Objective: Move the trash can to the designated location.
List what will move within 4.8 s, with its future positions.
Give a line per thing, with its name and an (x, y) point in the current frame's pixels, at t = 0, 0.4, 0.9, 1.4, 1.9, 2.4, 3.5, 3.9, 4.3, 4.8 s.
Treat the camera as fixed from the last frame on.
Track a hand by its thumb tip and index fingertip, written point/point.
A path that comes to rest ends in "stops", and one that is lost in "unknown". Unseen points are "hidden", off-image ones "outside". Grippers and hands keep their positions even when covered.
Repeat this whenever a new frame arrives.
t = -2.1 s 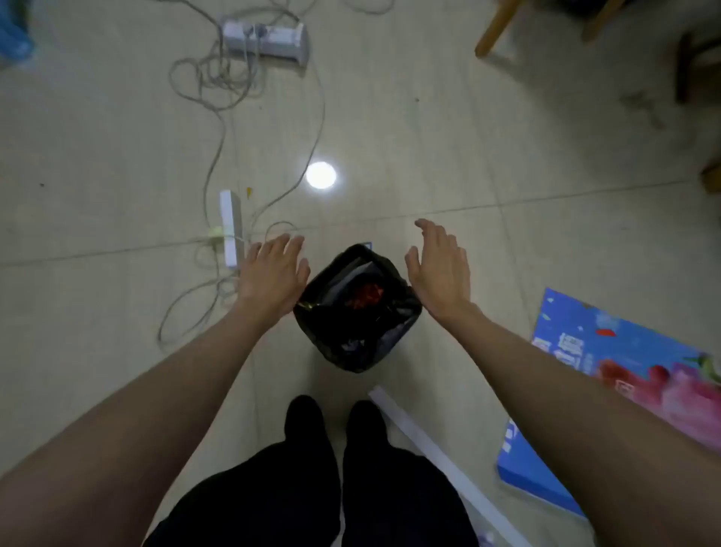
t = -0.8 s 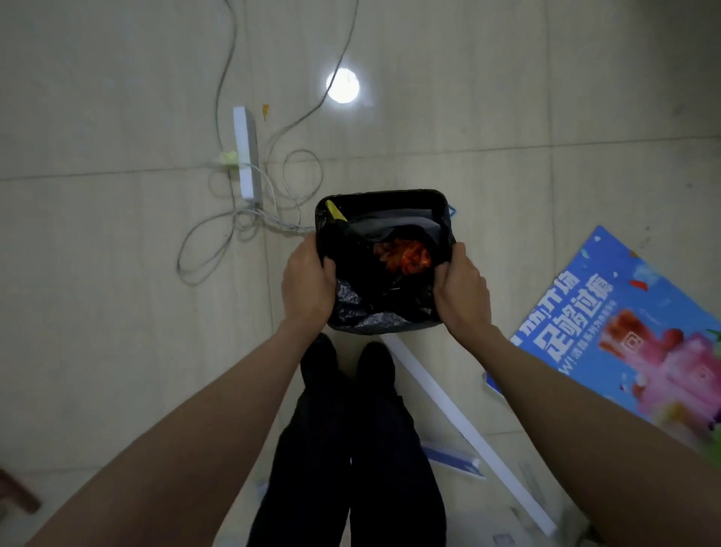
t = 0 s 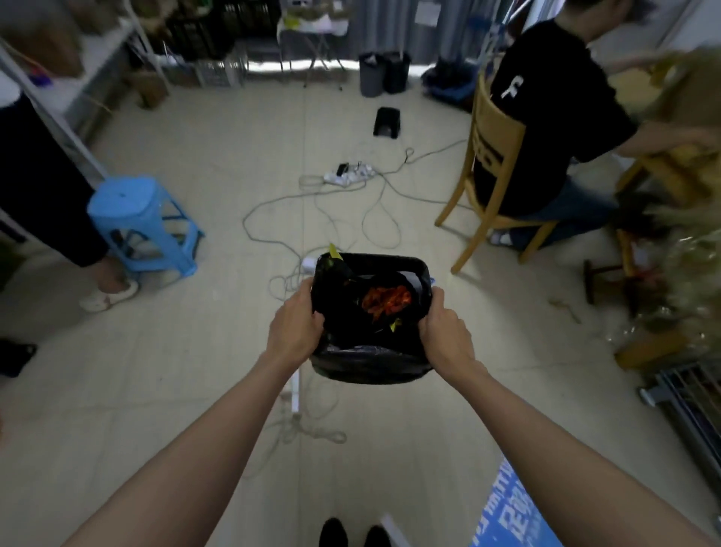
black square trash can: (371, 321) (380, 310) (418, 215) (464, 99) (449, 58) outside outside outside outside outside
black garbage bag with blue drawstring: (371, 310) (383, 278) (424, 173) (463, 77) (449, 40) outside outside outside outside outside
left hand: (315, 308)/(317, 278) (315, 270)/(318, 240) (350, 172)/(352, 142) (398, 93)/(395, 54) (401, 52)/(399, 24) outside outside outside outside outside
right hand: (431, 317)/(433, 297) (450, 286)/(460, 255) (497, 187)/(500, 157) (498, 97)/(506, 61) (479, 58)/(481, 31) outside outside outside outside outside

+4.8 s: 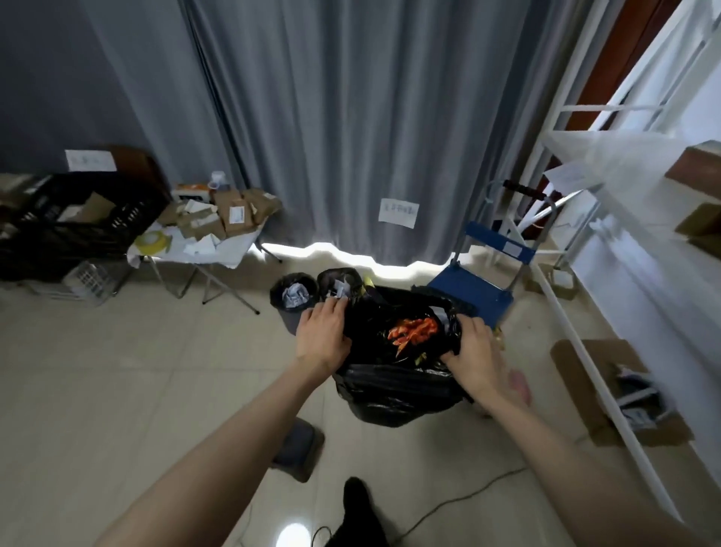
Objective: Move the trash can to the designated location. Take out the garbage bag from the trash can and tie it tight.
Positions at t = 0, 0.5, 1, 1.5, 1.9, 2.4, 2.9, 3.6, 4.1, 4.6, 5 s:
black square trash can: (400, 361) (374, 268) (369, 229) (369, 231) (362, 249) (360, 299) (359, 333) (358, 336) stops
black garbage bag with blue drawstring: (400, 344) (373, 251) (370, 212) (368, 212) (359, 227) (358, 282) (357, 324) (355, 328) (353, 329) stops
left hand: (343, 333)/(344, 295) (329, 251)/(327, 226) (337, 211)/(335, 191) (339, 205)/(342, 189) (335, 217)/(344, 203) (335, 274)/(345, 261) (338, 317)/(346, 302) (339, 322)/(344, 306) (343, 319)/(346, 306) (336, 322)/(340, 314) (356, 340)/(354, 333)
right hand: (443, 354)/(457, 319) (409, 255)/(413, 223) (395, 218)/(399, 192) (390, 221)/(398, 200) (380, 239)/(393, 223) (378, 292)/(388, 278) (372, 332)/(383, 320) (371, 336)/(378, 326) (373, 347)/(370, 348) (369, 339)/(371, 339) (367, 330)/(367, 330)

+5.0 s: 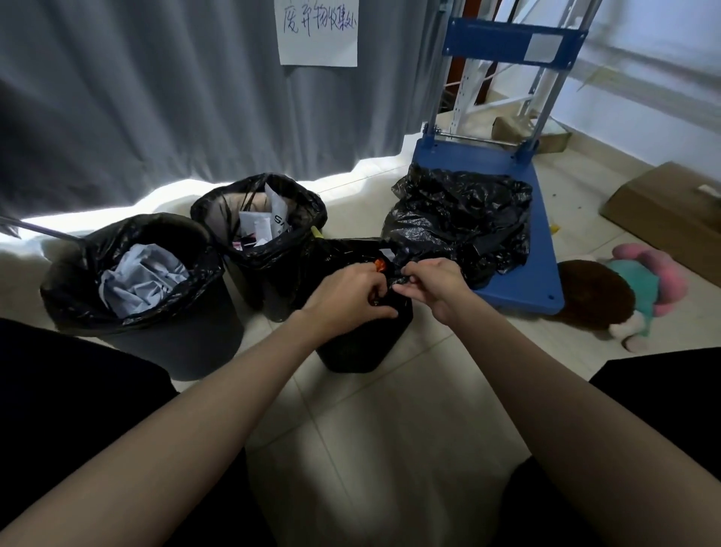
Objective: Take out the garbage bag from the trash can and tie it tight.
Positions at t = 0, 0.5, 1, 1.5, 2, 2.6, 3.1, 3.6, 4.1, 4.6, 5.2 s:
left hand: (395, 310)/(378, 297) (390, 292)/(383, 298) (352, 198)/(354, 202) (370, 232)/(387, 217) (373, 221)/(372, 209) (343, 231)/(344, 230) (316, 225)/(319, 222) (297, 212)/(299, 194) (325, 287)/(319, 277) (340, 299)/(335, 300) (309, 253)/(317, 251)
right hand: (403, 274)/(412, 272) (416, 267)/(418, 266) (403, 234)/(421, 237) (403, 216)/(398, 224) (430, 234)/(433, 224) (411, 227)/(412, 224) (426, 235)/(427, 230) (415, 235)/(420, 227) (383, 297)/(387, 285) (380, 282)/(381, 279) (418, 300)/(408, 298)

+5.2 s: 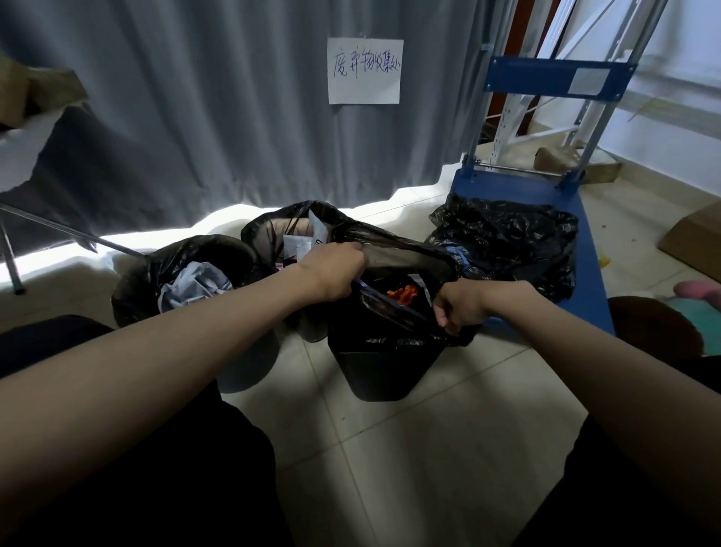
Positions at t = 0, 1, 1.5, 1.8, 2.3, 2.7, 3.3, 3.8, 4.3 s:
left hand: (347, 276)/(354, 274) (334, 250)/(319, 240) (323, 217)/(320, 201) (405, 245)/(412, 215) (404, 249)/(406, 246) (404, 251)/(404, 235) (453, 217)/(445, 216) (434, 186)/(429, 190) (464, 196)/(457, 197)
right hand: (452, 328)/(443, 325) (453, 266)/(469, 248) (461, 246)/(460, 255) (456, 238)/(453, 242) (445, 243)/(451, 248) (464, 194)/(458, 207) (441, 266)/(445, 264) (455, 285)/(458, 272) (422, 244)/(427, 237)

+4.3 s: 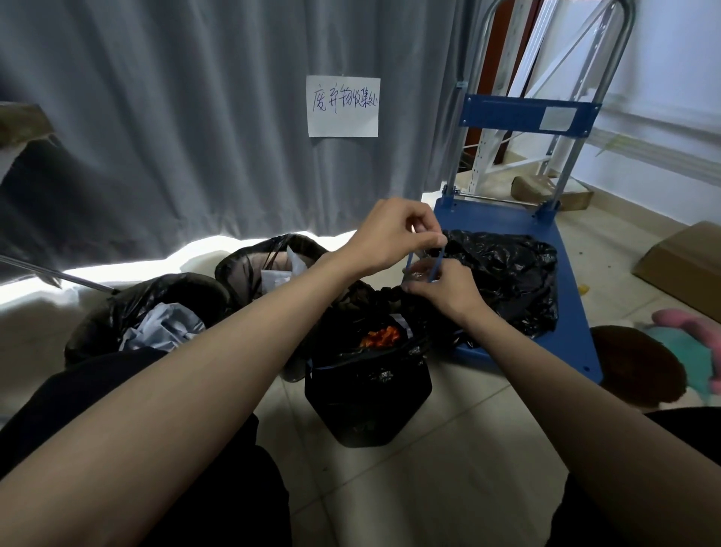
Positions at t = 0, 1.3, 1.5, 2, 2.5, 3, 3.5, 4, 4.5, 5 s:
black garbage bag with blue drawstring: (368, 338) (370, 337) (366, 344) (361, 360) (364, 351) stops
left hand: (443, 241)/(436, 241) (384, 290)/(377, 282) (369, 315)/(353, 308) (335, 359)/(327, 342) (344, 292)/(348, 296) (366, 239)/(364, 238) (349, 304)/(353, 281) (344, 324)/(339, 313) (389, 280)/(379, 277) (376, 261)/(366, 258)
right hand: (403, 286)/(407, 277) (423, 281)/(441, 272) (415, 304)/(415, 307) (351, 342)/(354, 343) (361, 319)/(367, 314) (350, 314)/(357, 299) (376, 271)/(379, 275) (403, 250)/(402, 254) (382, 255)/(393, 239) (366, 320)/(379, 319)

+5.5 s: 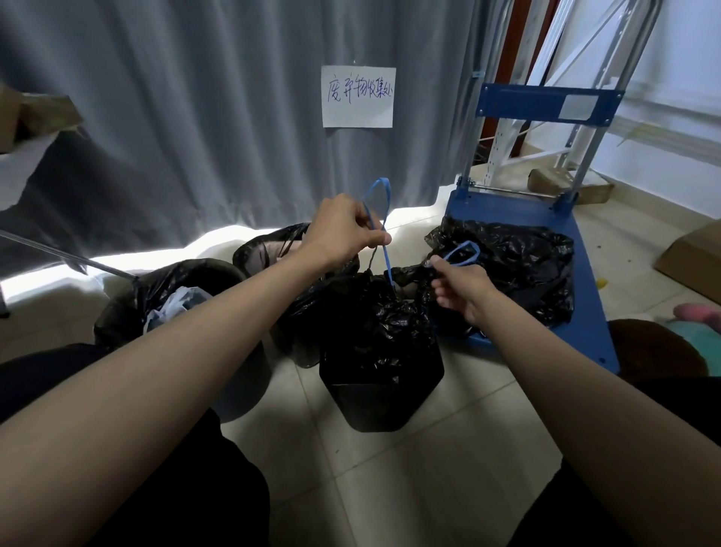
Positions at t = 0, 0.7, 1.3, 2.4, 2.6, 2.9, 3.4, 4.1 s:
left hand: (389, 239)/(380, 238) (390, 242)/(382, 239) (389, 228)/(384, 227) (392, 269)/(377, 263) (401, 258)/(387, 242) (409, 268)/(399, 258) (417, 261)/(392, 258) (421, 255)/(408, 251)
right hand: (430, 259)/(432, 273) (421, 237)/(415, 235) (392, 251)/(388, 249) (404, 240)/(398, 241) (400, 244)/(393, 247) (397, 247)/(393, 248) (400, 242)/(396, 243) (406, 246)/(405, 254)

